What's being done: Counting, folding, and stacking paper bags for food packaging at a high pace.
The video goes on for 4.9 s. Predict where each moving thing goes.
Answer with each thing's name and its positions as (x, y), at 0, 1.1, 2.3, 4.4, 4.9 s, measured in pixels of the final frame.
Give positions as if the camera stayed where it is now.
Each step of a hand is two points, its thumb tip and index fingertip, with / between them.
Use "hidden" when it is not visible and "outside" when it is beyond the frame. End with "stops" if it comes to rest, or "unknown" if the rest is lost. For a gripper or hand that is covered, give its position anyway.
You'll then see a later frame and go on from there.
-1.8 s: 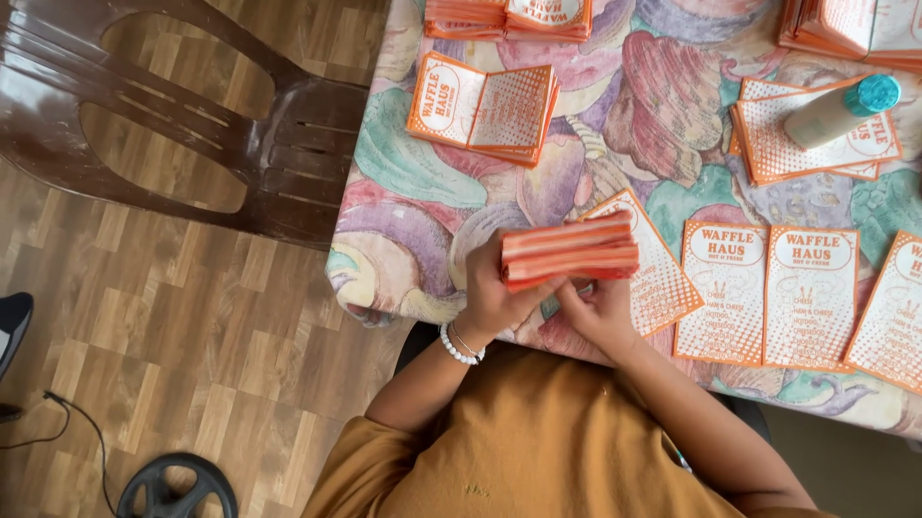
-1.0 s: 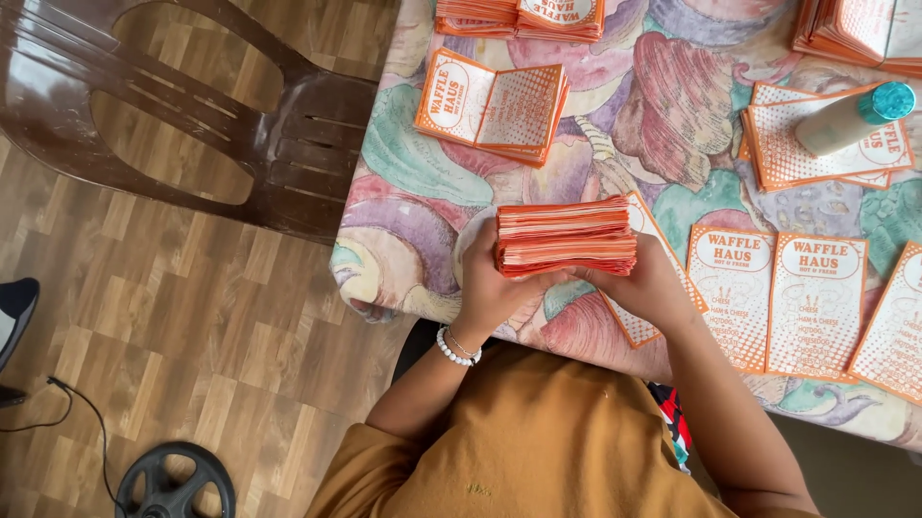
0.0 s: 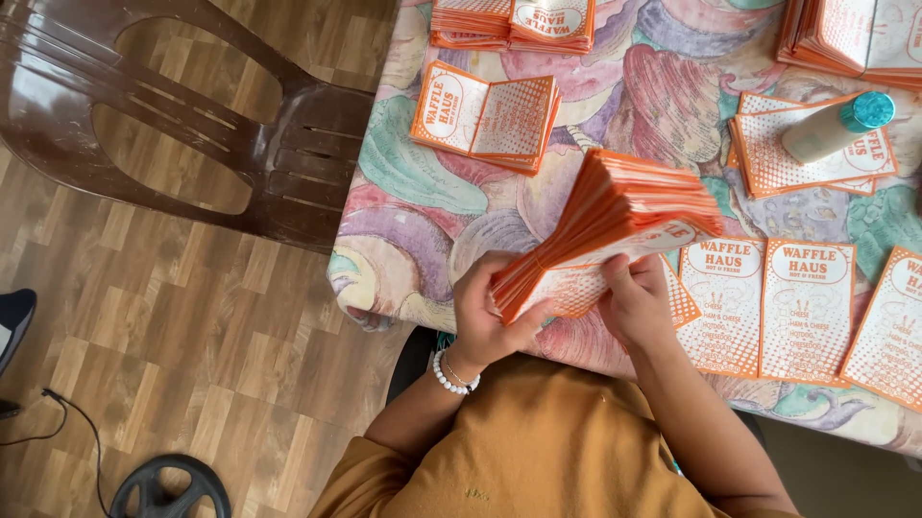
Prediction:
thick stack of orange paper bags: (605, 237) (518, 258) (584, 266) hidden hidden
left hand: (555, 302)/(524, 267) (460, 268)/(464, 248) (539, 279)/(522, 245) unknown
right hand: (617, 254)/(601, 230) (523, 297)/(527, 221) (775, 345)/(752, 173) unknown

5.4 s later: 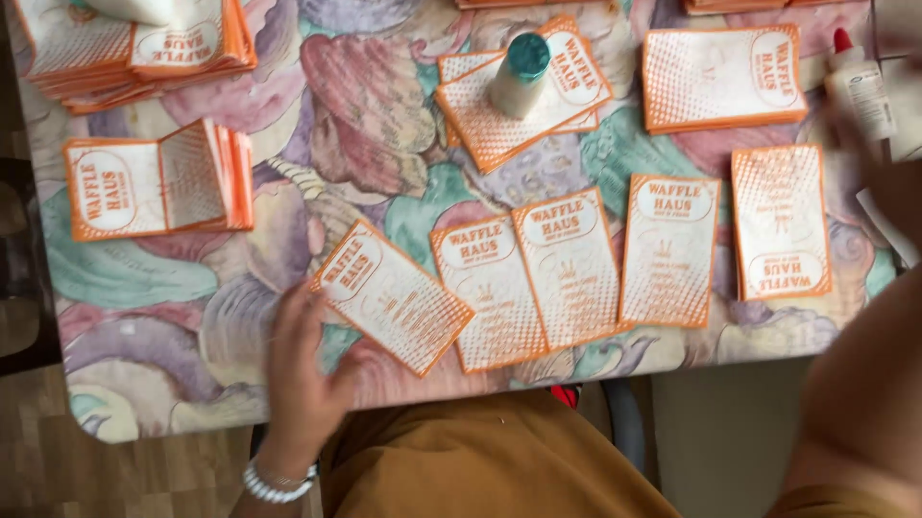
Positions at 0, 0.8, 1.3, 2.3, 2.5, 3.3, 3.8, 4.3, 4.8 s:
glue bottle with teal cap: (520, 76) (520, 76) (566, 92) (532, 94) (532, 96) (518, 97) stops
thin bunch of Waffle Haus bags: (779, 222) (779, 222) (779, 222) (779, 222) (779, 222) (772, 232) (790, 221) (771, 267) (413, 277)
left hand: (361, 356)/(327, 296) (491, 217)/(451, 96) (489, 169)/(491, 19) (488, 167)/(512, 20) (486, 169)/(512, 24) (469, 167)/(491, 27) (443, 289)/(422, 197) (432, 350)/(422, 302) (320, 342)/(315, 305)
right hand: (768, 179)/(820, 97) (569, 186)/(607, 60) (547, 138)/(558, 69) (517, 145)/(561, 79) (519, 150)/(552, 101) (742, 248)/(773, 222) (742, 269)/(865, 222) (802, 285)/(818, 293) (472, 286)/(481, 247)

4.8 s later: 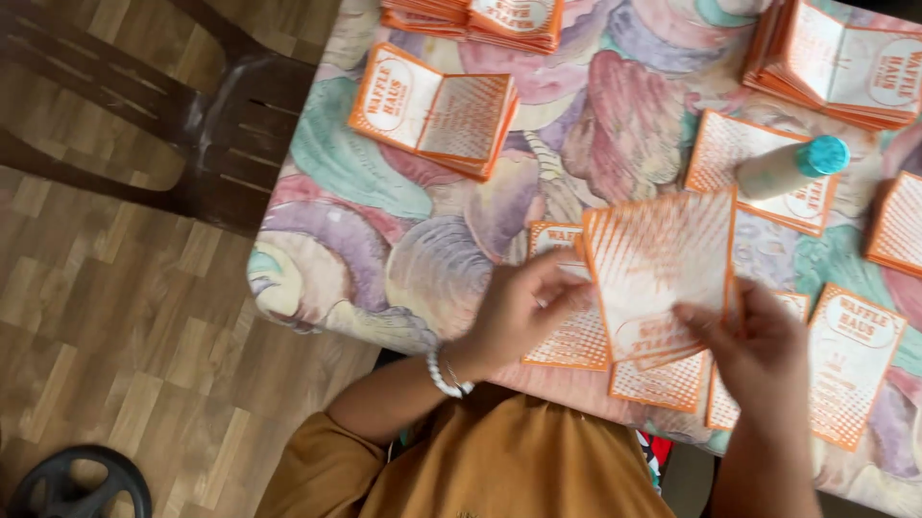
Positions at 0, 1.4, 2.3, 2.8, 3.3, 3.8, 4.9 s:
thin bunch of Waffle Haus bags: (663, 276) (593, 142) (567, 99) (547, 148) (511, 153) stops
creased stack of Waffle Haus bags: (434, 111) (445, 109) (422, 104) (451, 88) (461, 97) (479, 104) (479, 104)
flat Waffle Haus paper bag: (850, 366) (850, 366) (850, 366) (850, 366) (850, 366) (830, 364) (849, 365)
left hand: (589, 293)/(581, 261) (433, 95)/(430, 95) (473, 181)/(473, 28) (452, 157)/(468, 0) (455, 167)/(506, 44) (650, 385)/(666, 315) (617, 375)/(646, 318)
right hand: (688, 308)/(707, 279) (616, 115)/(603, 115) (590, 110)/(588, 94) (568, 155)/(574, 142) (688, 246)/(714, 188) (802, 400)/(881, 367) (821, 398)/(861, 364)

